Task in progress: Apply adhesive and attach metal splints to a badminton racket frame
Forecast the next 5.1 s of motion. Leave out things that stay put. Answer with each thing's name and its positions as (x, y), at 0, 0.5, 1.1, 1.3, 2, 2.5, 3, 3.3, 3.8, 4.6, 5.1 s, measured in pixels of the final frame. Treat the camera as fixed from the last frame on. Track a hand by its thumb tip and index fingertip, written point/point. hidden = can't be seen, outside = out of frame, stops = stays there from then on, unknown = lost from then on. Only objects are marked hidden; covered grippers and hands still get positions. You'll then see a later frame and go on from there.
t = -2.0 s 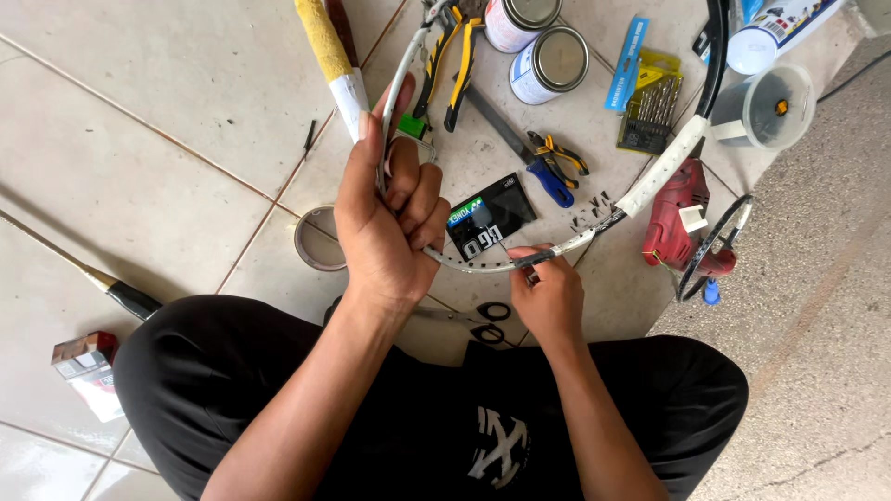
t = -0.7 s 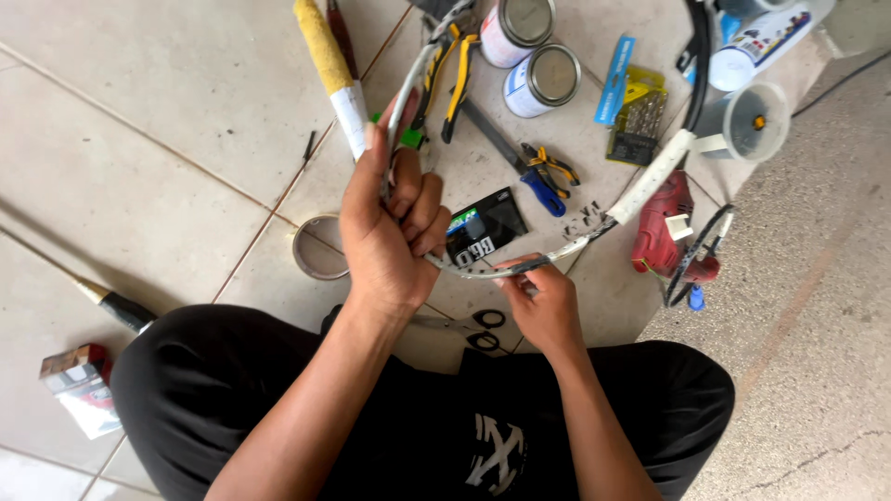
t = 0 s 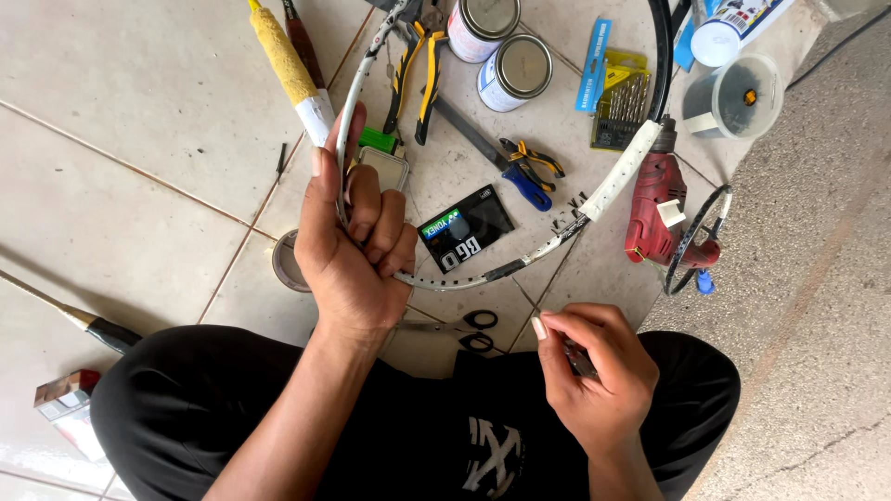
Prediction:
black and white badminton racket with orange grip: (592, 210) (590, 209) (589, 208) (589, 209) (580, 204) (573, 200) (569, 197) (551, 187) (539, 181) (541, 181) (561, 188)
thin metal awl with clear red handle: (543, 321) (537, 311) (539, 311) (534, 312) (541, 311) (532, 303) (538, 300) (533, 299) (518, 288) (522, 287) (524, 303)
left hand: (319, 160)/(364, 108) (322, 163)/(364, 110) (323, 163)/(362, 109) (323, 165)/(362, 109) (321, 171)/(367, 113) (328, 183)/(362, 120) (340, 195)/(359, 125) (364, 228)/(383, 155) (389, 251)/(416, 175) (395, 255)/(418, 179) (351, 213)/(377, 141)
right hand: (545, 317)/(547, 316) (539, 315)/(543, 314) (540, 317)/(547, 315) (534, 316)/(538, 317) (544, 317)/(546, 314) (531, 308)/(537, 306) (537, 304)/(543, 303) (533, 304)/(538, 299) (519, 291)/(519, 289) (522, 290)/(524, 288) (516, 307)/(523, 303)

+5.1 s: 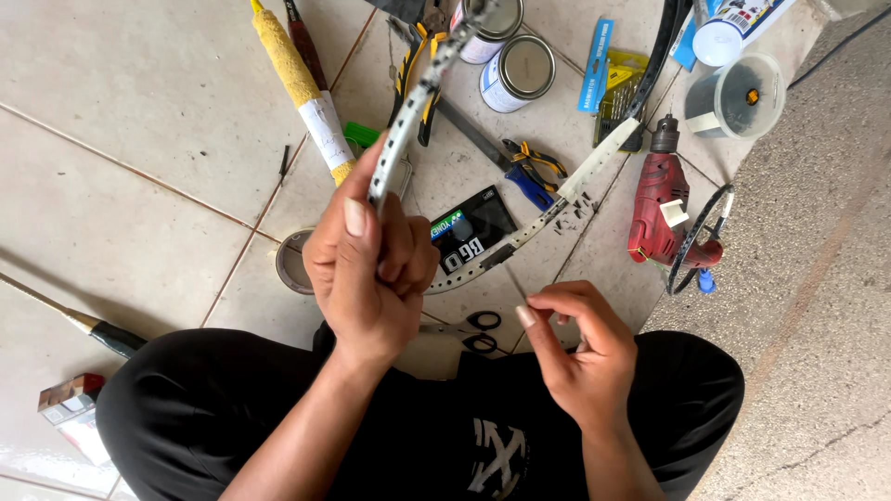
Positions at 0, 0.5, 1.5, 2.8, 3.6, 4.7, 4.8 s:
black and white badminton racket with orange grip: (571, 189) (602, 207) (608, 211) (625, 221) stops
thin metal awl with clear red handle: (530, 303) (547, 303) (555, 303) (553, 308) (543, 317) stops
left hand: (360, 215)/(385, 143) (332, 168)/(370, 113) stops
right hand: (523, 308)/(530, 304) (547, 305)/(552, 304) (555, 306)/(561, 305) (548, 307)/(556, 309) (538, 322)/(547, 318) (544, 318)/(551, 316) (546, 318)/(553, 316)

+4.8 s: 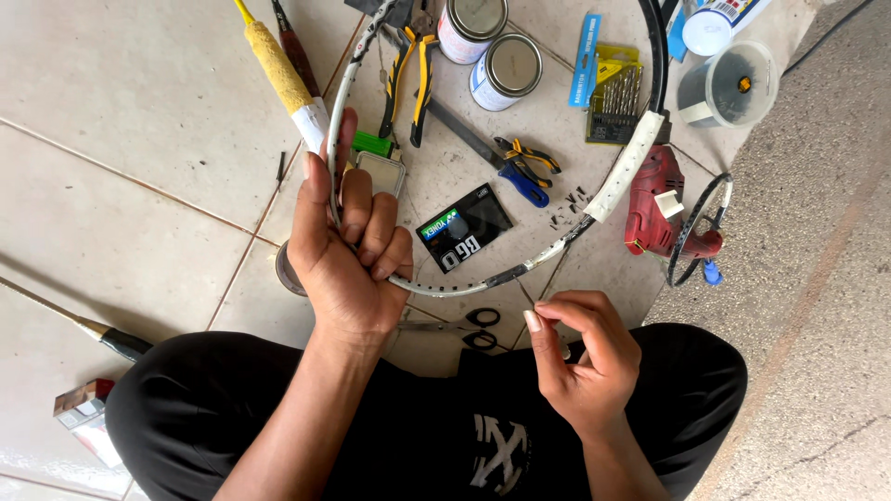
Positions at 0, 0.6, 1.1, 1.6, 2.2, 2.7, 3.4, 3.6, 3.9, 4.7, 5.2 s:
black and white badminton racket with orange grip: (599, 207) (583, 202) (544, 182) (541, 149) (531, 146) (543, 179) (561, 188) (569, 192) (575, 194) (595, 207) (609, 213)
thin metal awl with clear red handle: (536, 308) (537, 305) (531, 293) (516, 280) (510, 282) (514, 283) (534, 286) (528, 286) (531, 291) (533, 300) (533, 309)
left hand: (312, 166)/(351, 114) (307, 177)/(352, 117) (371, 254)/(383, 175) (434, 296)/(454, 225) (421, 280)/(439, 207) (357, 239)/(380, 164) (326, 205)/(348, 138) (313, 183)/(354, 126) (311, 178)/(345, 118) (308, 161)/(349, 111) (322, 160)/(344, 132)
right hand: (533, 311)/(540, 309) (536, 310)/(538, 307) (533, 299)/(534, 294) (517, 283)/(515, 275) (513, 287)/(513, 282) (511, 288)/(513, 283) (534, 289)/(536, 288) (526, 290)/(529, 288) (530, 294)/(531, 293) (530, 306)/(536, 302) (530, 315)/(536, 312)

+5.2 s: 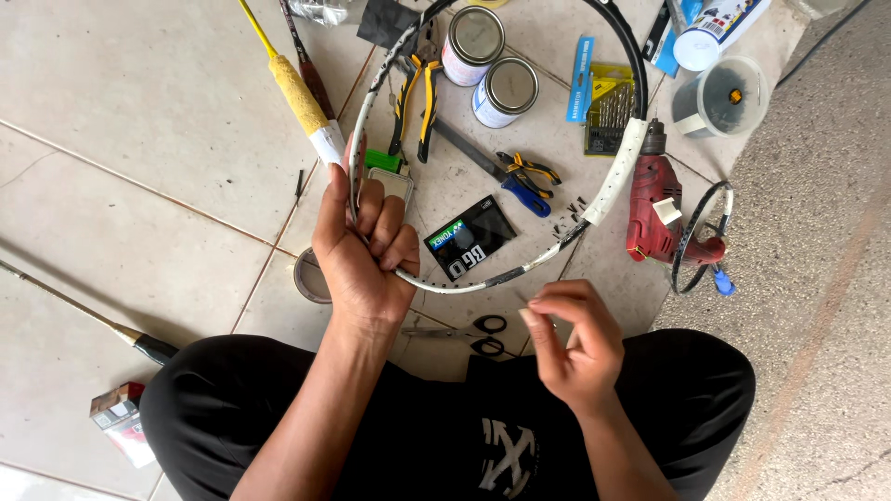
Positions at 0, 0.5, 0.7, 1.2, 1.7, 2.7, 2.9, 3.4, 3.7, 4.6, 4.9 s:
black and white badminton racket with orange grip: (596, 213) (607, 203) (596, 221) (602, 211) (548, 191) (531, 159) (536, 154) (539, 151) stops
thin metal awl with clear red handle: (530, 305) (631, 267) (660, 263) (682, 245) (643, 222) (578, 267) (574, 269) (561, 265) (562, 268) stops
left hand: (337, 171)/(356, 147) (407, 216)/(422, 194) (429, 244)/(438, 226) (529, 437)/(501, 441) (482, 348)/(477, 363) (484, 299)/(494, 311) stops
right hand: (528, 311)/(533, 307) (570, 244)/(571, 214) (572, 240)/(568, 218) (588, 237)/(564, 226) (637, 234)/(652, 227) (585, 247)/(591, 245) (579, 248)/(584, 247) (566, 244)/(570, 243) (566, 246)/(569, 245) (573, 239)/(572, 238) (571, 245)/(571, 244)

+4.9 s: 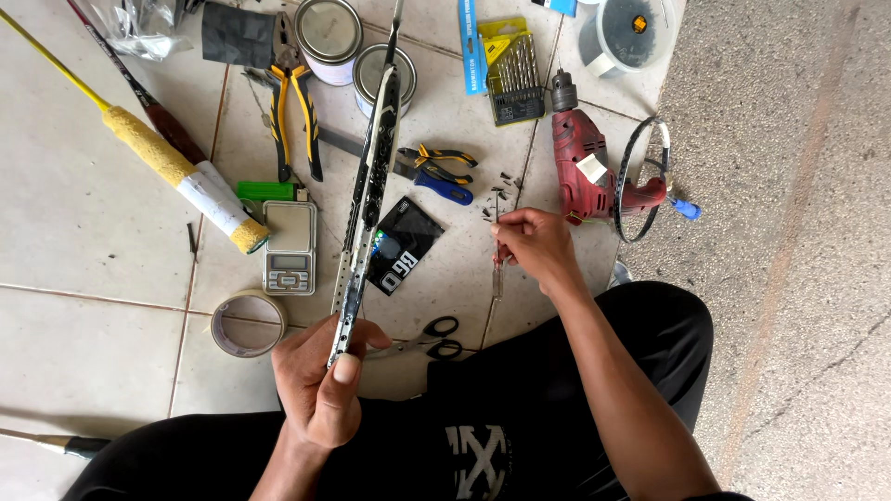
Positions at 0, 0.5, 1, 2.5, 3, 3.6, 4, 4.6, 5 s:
black and white badminton racket with orange grip: (380, 160) (376, 162) (372, 182) (375, 199) (375, 196) (378, 198) (381, 197) (368, 195) (307, 188)
thin metal awl with clear red handle: (497, 253) (499, 255) (501, 255) (402, 349) (405, 343) (414, 339) (410, 338) (425, 305) (423, 276)
left hand: (344, 358)/(387, 349) (340, 360)/(384, 351) (330, 374)/(377, 354) (328, 375)/(341, 378) (329, 374)/(344, 378) (333, 374)/(342, 379) (335, 372)/(343, 378) (319, 374)/(346, 368) (269, 351)/(316, 344)
right hand: (493, 228)/(494, 226) (494, 231)/(495, 228) (494, 230)/(497, 221) (411, 358)/(404, 346) (415, 351)/(408, 343) (423, 349)/(414, 335) (419, 343)/(413, 335) (437, 318)/(434, 309) (422, 277)/(417, 271)

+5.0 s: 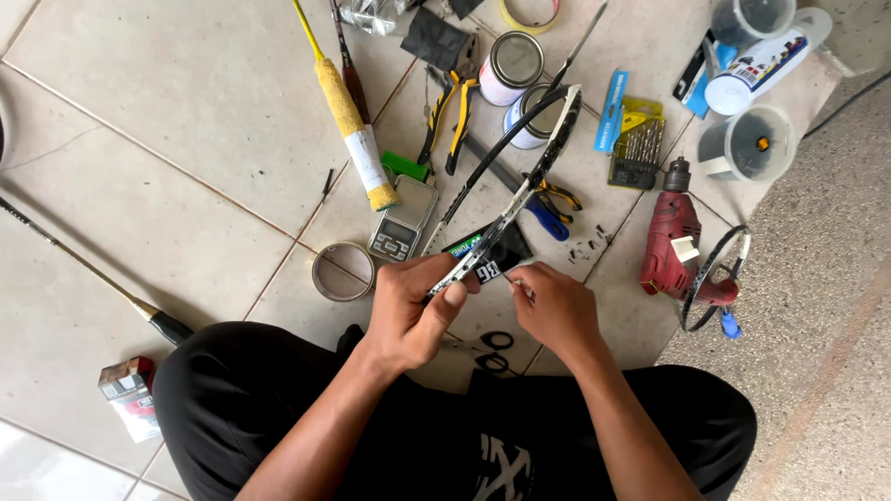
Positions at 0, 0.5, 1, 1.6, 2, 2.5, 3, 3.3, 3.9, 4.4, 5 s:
black and white badminton racket with orange grip: (542, 167) (536, 167) (539, 168) (540, 167) (542, 170) (539, 175) (537, 175) (536, 174) (528, 171) (530, 173) (522, 173)
thin metal awl with clear red handle: (518, 285) (511, 285) (508, 288) (512, 286) (509, 289) (515, 289) (514, 290) (511, 290) (523, 267) (521, 268) (529, 269)
left hand: (461, 281)/(476, 294) (459, 272)/(470, 291) (460, 278)/(463, 296) (460, 283)/(458, 302) (459, 284)/(465, 297) (458, 284)/(464, 296) (459, 283)/(463, 298) (458, 284)/(459, 302) (453, 278)/(460, 297) (458, 276)/(467, 298) (449, 275)/(466, 292)
right hand: (517, 286)/(514, 279) (505, 286)/(503, 277) (500, 285)/(495, 277) (501, 285)/(496, 275) (499, 287)/(495, 280) (504, 285)/(499, 278) (503, 288)/(501, 284) (500, 288)/(498, 283) (520, 272)/(518, 264) (520, 278)/(518, 280) (534, 265)/(535, 278)

